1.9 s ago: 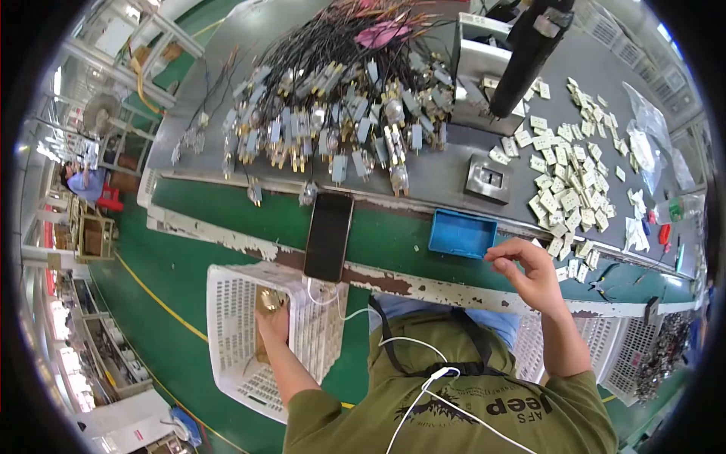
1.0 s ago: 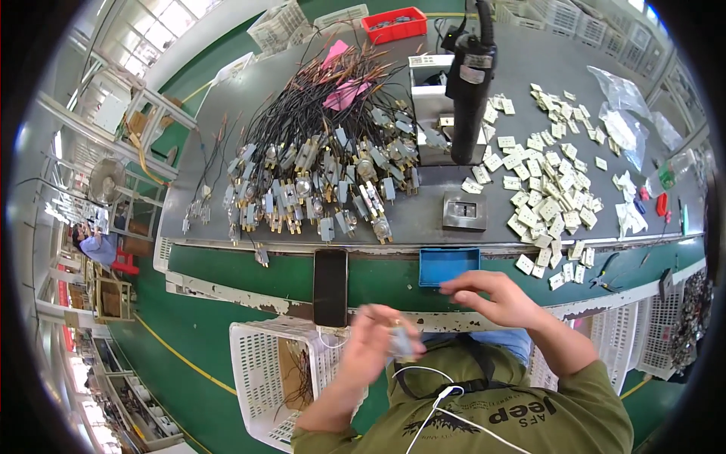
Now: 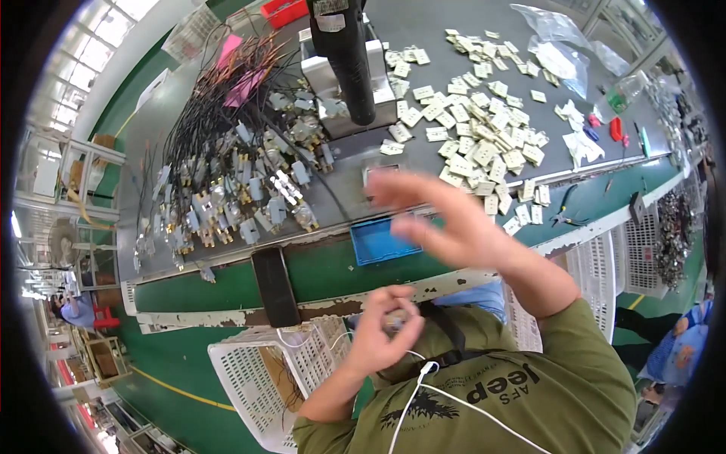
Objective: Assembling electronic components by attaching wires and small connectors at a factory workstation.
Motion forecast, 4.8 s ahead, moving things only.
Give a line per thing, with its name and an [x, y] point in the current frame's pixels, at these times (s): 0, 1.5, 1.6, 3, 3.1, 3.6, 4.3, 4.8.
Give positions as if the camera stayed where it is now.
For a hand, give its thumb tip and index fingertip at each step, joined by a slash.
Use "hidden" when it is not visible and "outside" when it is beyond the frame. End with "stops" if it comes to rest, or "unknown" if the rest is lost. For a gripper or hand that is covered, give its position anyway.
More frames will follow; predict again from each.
grey thermostat with black wire: [395, 321] [380, 277] [378, 276] [365, 280] [361, 280] [360, 287] [356, 285] [364, 286]
cream plastic cover plate: hidden [386, 264] [384, 261] [399, 260] [397, 258] [400, 255] [399, 251] [387, 267]
left hand: [417, 320]/[406, 294] [374, 297]/[314, 246] [372, 297]/[313, 248] [365, 296]/[325, 256] [365, 297]/[325, 257] stops
right hand: [398, 216]/[378, 179] [394, 285]/[371, 249] [394, 281]/[371, 247] [402, 272]/[385, 245] [403, 270]/[385, 243] [406, 269]/[389, 242] [406, 268]/[389, 242] [398, 284]/[379, 252]

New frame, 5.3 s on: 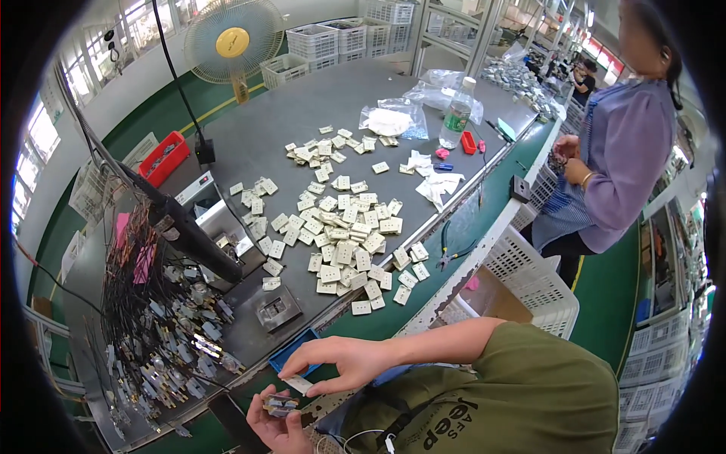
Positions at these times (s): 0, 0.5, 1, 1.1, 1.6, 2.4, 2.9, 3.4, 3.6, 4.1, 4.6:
grey thermostat with black wire: [279, 404] [282, 402] [276, 407] [276, 406] [273, 407] [284, 399] [287, 393] [287, 388] [270, 399] [249, 438] [273, 419]
cream plastic cover plate: [298, 384] [298, 392] [295, 384] [295, 382] [294, 386] [295, 387] [292, 390] [291, 384] [272, 403] [255, 440] [278, 426]
left hand: [292, 413]/[251, 393] [293, 413]/[252, 392] [288, 414]/[246, 394] [287, 414]/[246, 395] [285, 415]/[243, 395] [297, 408]/[259, 391] [312, 404]/[270, 388] [314, 397]/[274, 378] [287, 398]/[262, 389] [255, 449]/[233, 430] [279, 431]/[254, 416]
right hand: [315, 393]/[285, 374] [314, 401]/[279, 381] [312, 394]/[277, 374] [314, 394]/[277, 374] [315, 394]/[278, 378] [315, 393]/[278, 374] [311, 389]/[274, 380] [311, 388]/[278, 387] [305, 394]/[271, 394] [305, 389]/[278, 392] [303, 425]/[262, 399]

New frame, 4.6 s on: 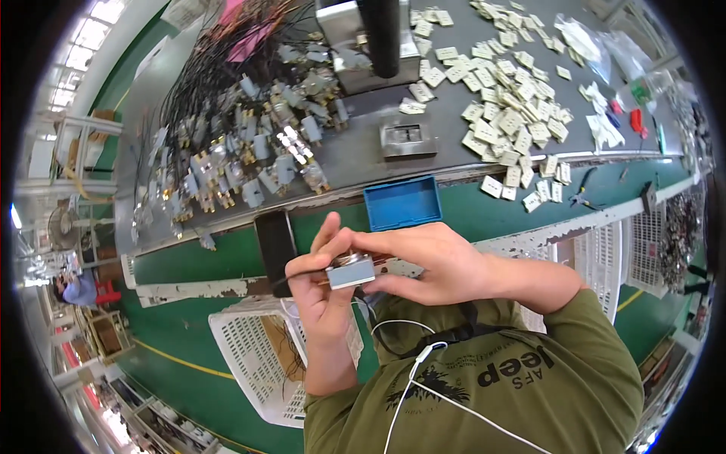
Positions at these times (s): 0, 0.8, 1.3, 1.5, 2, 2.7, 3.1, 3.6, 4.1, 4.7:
grey thermostat with black wire: [351, 270] [385, 264] [382, 265] [296, 278] [275, 318] hidden hidden hidden hidden hidden
cream plastic cover plate: [353, 281] [392, 268] [388, 270] [295, 283] [274, 320] hidden hidden hidden hidden hidden
grey thermostat with black wire: [252, 193] [252, 193] [252, 193] [252, 193] [252, 193] [249, 204] [335, 312] [376, 279] [380, 233] [383, 244]
cream plastic cover plate: hidden hidden hidden hidden hidden hidden hidden [476, 108] [389, 224] [398, 228]
left hand: [351, 289]/[327, 257] [399, 274]/[378, 262] [398, 283]/[370, 258] [300, 299]/[261, 279] [260, 329]/[267, 322] [230, 210]/[257, 190] [319, 338]/[318, 278] [386, 299]/[360, 250] [392, 256]/[365, 205] [389, 266]/[352, 204]
right hand: [379, 292]/[353, 238] [392, 290]/[376, 245] [401, 270]/[374, 246] [403, 254]/[374, 209] [454, 197]/[439, 174] [474, 196]/[459, 175] [502, 125]/[501, 103] [477, 119]/[472, 95] [416, 229]/[393, 209] [417, 258]/[392, 216]

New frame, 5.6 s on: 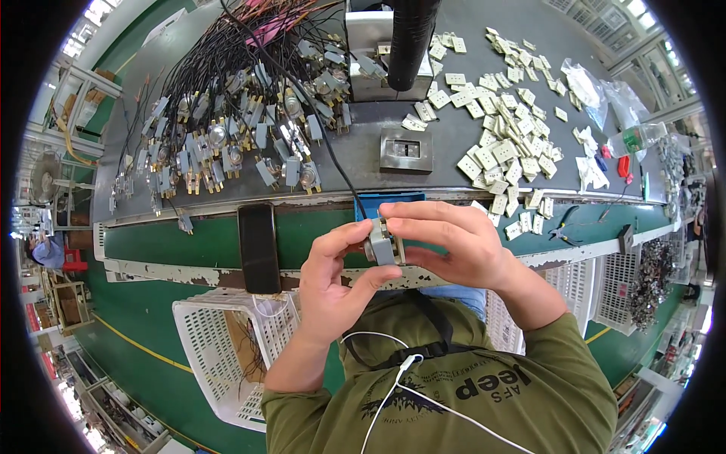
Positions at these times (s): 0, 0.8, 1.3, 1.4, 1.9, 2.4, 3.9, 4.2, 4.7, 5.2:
grey thermostat with black wire: [380, 243] [364, 237] [332, 246] [319, 247] [226, 304] [173, 329] hidden hidden hidden hidden
cream plastic cover plate: [398, 244] [356, 249] [331, 251] [313, 251] [219, 306] hidden hidden hidden hidden hidden
grey thermostat with black wire: [267, 173] [267, 173] [267, 173] [267, 173] [267, 173] [267, 173] [262, 162] [255, 214] [309, 302] [335, 274]
cream plastic cover plate: hidden hidden hidden hidden hidden hidden [463, 174] [453, 195] [431, 213] [405, 252]
left hand: [395, 274]/[362, 224] [361, 267]/[331, 222] [336, 253]/[328, 223] [305, 253]/[314, 227] [225, 327]/[203, 275] [180, 319]/[172, 317] [273, 165]/[255, 153] [239, 203]/[243, 184] [304, 319]/[287, 270] [363, 268]/[340, 224]
right hand: [405, 255]/[393, 225] [395, 261]/[370, 234] [393, 252]/[371, 222] [393, 252]/[369, 227] [488, 160]/[490, 128] [500, 116]/[496, 107] [465, 204]/[461, 145] [454, 224]/[446, 166] [437, 239]/[443, 204] [413, 270]/[397, 224]

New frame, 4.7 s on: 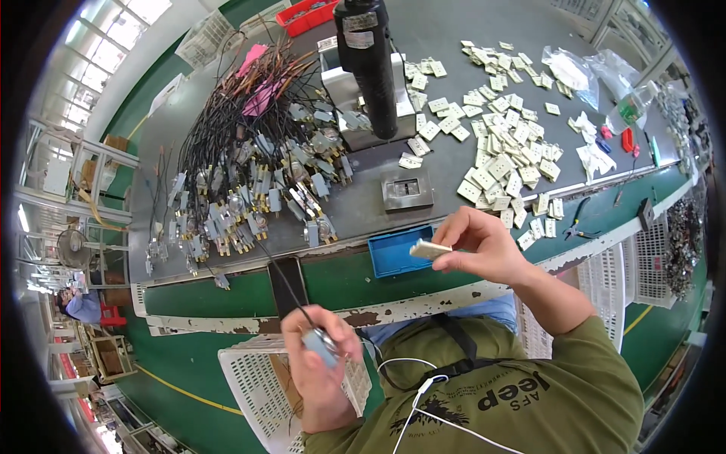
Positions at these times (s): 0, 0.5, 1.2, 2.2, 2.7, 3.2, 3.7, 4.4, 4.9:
grey thermostat with black wire: [321, 346] [343, 321] [368, 289] [375, 284] [373, 281] [374, 281] [316, 308] [281, 370] hidden
cream plastic cover plate: [430, 250] [406, 292] [404, 273] [395, 283] [397, 279] [393, 277] [322, 309] [277, 371] hidden
left hand: [324, 359]/[309, 320] [373, 310]/[349, 276] [397, 311]/[355, 269] [396, 306]/[364, 266] [394, 302]/[363, 264] [399, 301]/[373, 261] [326, 316]/[316, 287] [276, 387]/[279, 380] [275, 240]/[253, 220]
right hand: [440, 272]/[440, 239] [417, 306]/[394, 270] [407, 294]/[385, 257] [407, 292]/[388, 268] [405, 290]/[390, 263] [407, 290]/[383, 270] [408, 286]/[386, 273] [424, 261]/[410, 249] [421, 255]/[406, 242]

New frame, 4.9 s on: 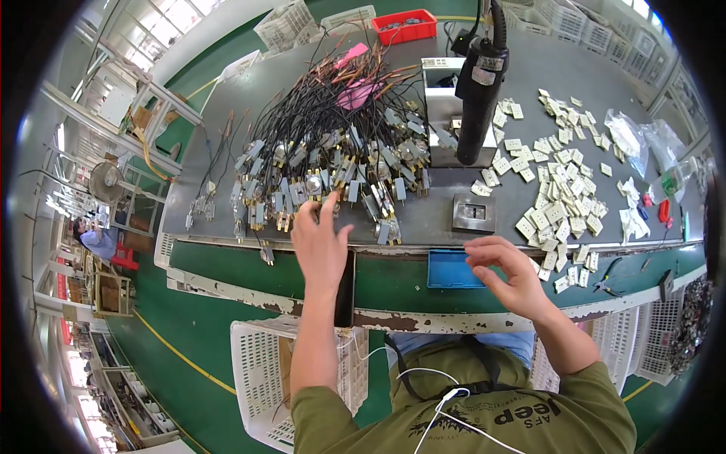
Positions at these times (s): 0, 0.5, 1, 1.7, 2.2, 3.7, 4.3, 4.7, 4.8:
grey thermostat with black wire: [316, 207] [416, 308] [489, 369] [482, 323] hidden [444, 294] [466, 280] stops
left hand: [338, 228]/[324, 203] [390, 315]/[396, 279] [462, 398]/[456, 346] [462, 350]/[443, 296] unknown
right hand: [481, 272]/[472, 257] [497, 270]/[491, 256] [556, 196]/[558, 180] [550, 199]/[550, 183] [559, 190]/[556, 187] [560, 203]/[557, 194] [607, 178]/[591, 145] [596, 217]/[590, 201] [592, 217]/[585, 203]

